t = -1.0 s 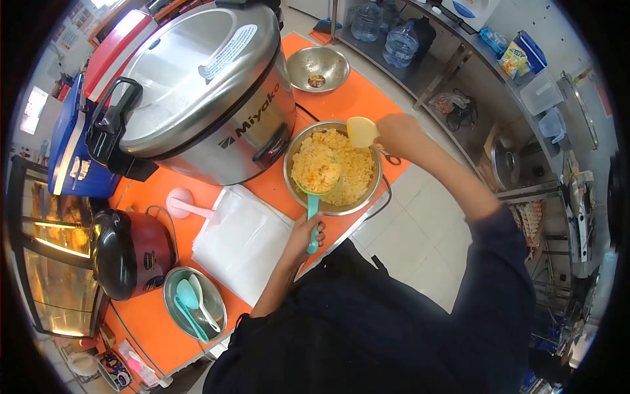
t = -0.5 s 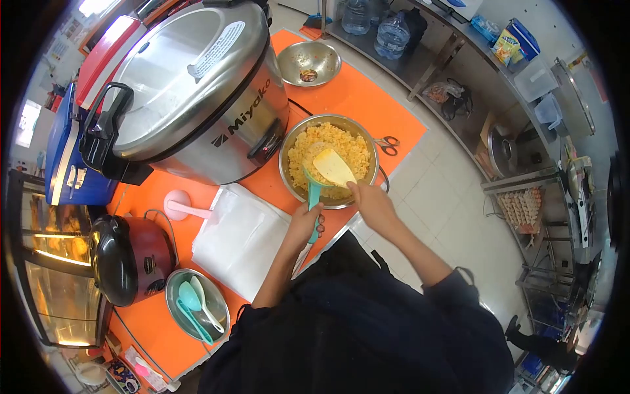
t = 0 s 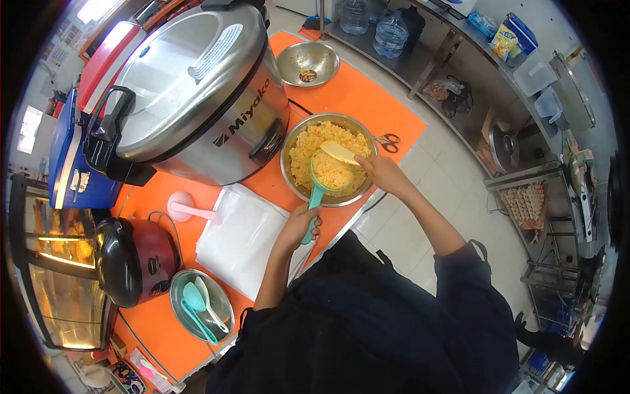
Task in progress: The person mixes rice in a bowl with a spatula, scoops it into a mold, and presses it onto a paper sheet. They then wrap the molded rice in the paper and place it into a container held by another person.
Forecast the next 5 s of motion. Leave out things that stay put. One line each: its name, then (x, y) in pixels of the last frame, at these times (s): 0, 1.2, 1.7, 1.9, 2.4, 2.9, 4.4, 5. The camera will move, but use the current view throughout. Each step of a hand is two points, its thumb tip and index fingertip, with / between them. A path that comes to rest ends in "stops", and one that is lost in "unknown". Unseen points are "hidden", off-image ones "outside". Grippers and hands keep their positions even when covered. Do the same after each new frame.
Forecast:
teal rice mold scoop: (319, 189) (317, 183) (320, 183) (323, 184) (325, 181) (312, 190) (221, 264) (280, 212)
cream rice spatula: (342, 154) (336, 171) (344, 152) (335, 154) (352, 153) (354, 142) (332, 188) (332, 188)
round portion of yellow rice: (332, 171) (322, 165) (327, 164) (331, 168) (329, 160) (312, 164) (233, 272) (232, 263)
left hand: (320, 208)/(320, 212) (327, 204)/(324, 207) (325, 202)/(323, 203) (322, 203)/(321, 203) (325, 201)/(323, 203) (314, 208)/(311, 212) (257, 291)/(233, 301) (245, 293)/(250, 293)
right hand: (357, 159)/(368, 174) (348, 185)/(351, 200) (362, 160)/(364, 172) (352, 162)/(359, 175) (363, 166)/(361, 187) (368, 160)/(377, 164) (242, 256)/(244, 243) (272, 285)/(257, 272)

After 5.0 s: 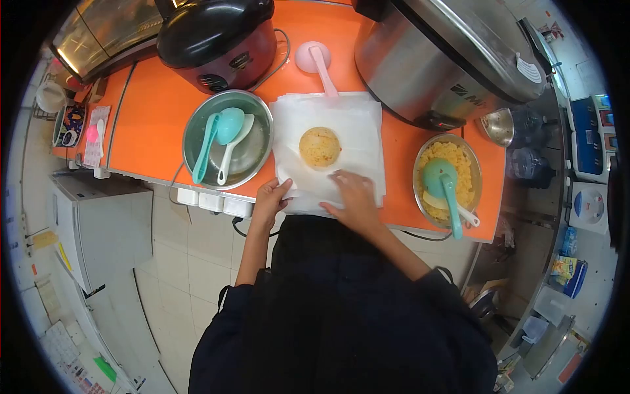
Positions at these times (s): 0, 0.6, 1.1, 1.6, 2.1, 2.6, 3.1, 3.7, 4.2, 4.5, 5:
white wrapping paper sheet: (328, 150) (328, 152) (328, 169) (328, 161) (325, 156) (326, 160) (327, 160) (326, 168) (326, 163) (326, 164) (324, 168)
round portion of yellow rice: (320, 147) (320, 147) (320, 164) (317, 157) (317, 157) (317, 157) (320, 160) (323, 163) (326, 161) (328, 164) (326, 168)
left hand: (290, 179)/(292, 183) (306, 194)/(297, 186) (292, 179)/(292, 164) (276, 189)/(278, 189) (300, 191)/(289, 174) (349, 190)/(322, 161) (340, 192)/(322, 169) (306, 187)/(302, 165) (303, 154)/(306, 135) (314, 161)/(325, 151) (312, 185)/(304, 154)
right hand: (328, 202)/(334, 180) (327, 188)/(330, 174) (334, 215)/(326, 207) (376, 173)/(372, 174) (349, 136)/(352, 125) (321, 135)/(320, 126) (336, 172)/(326, 160) (342, 190)/(348, 170) (349, 150)/(349, 136) (347, 161)/(343, 157) (336, 184)/(347, 159)

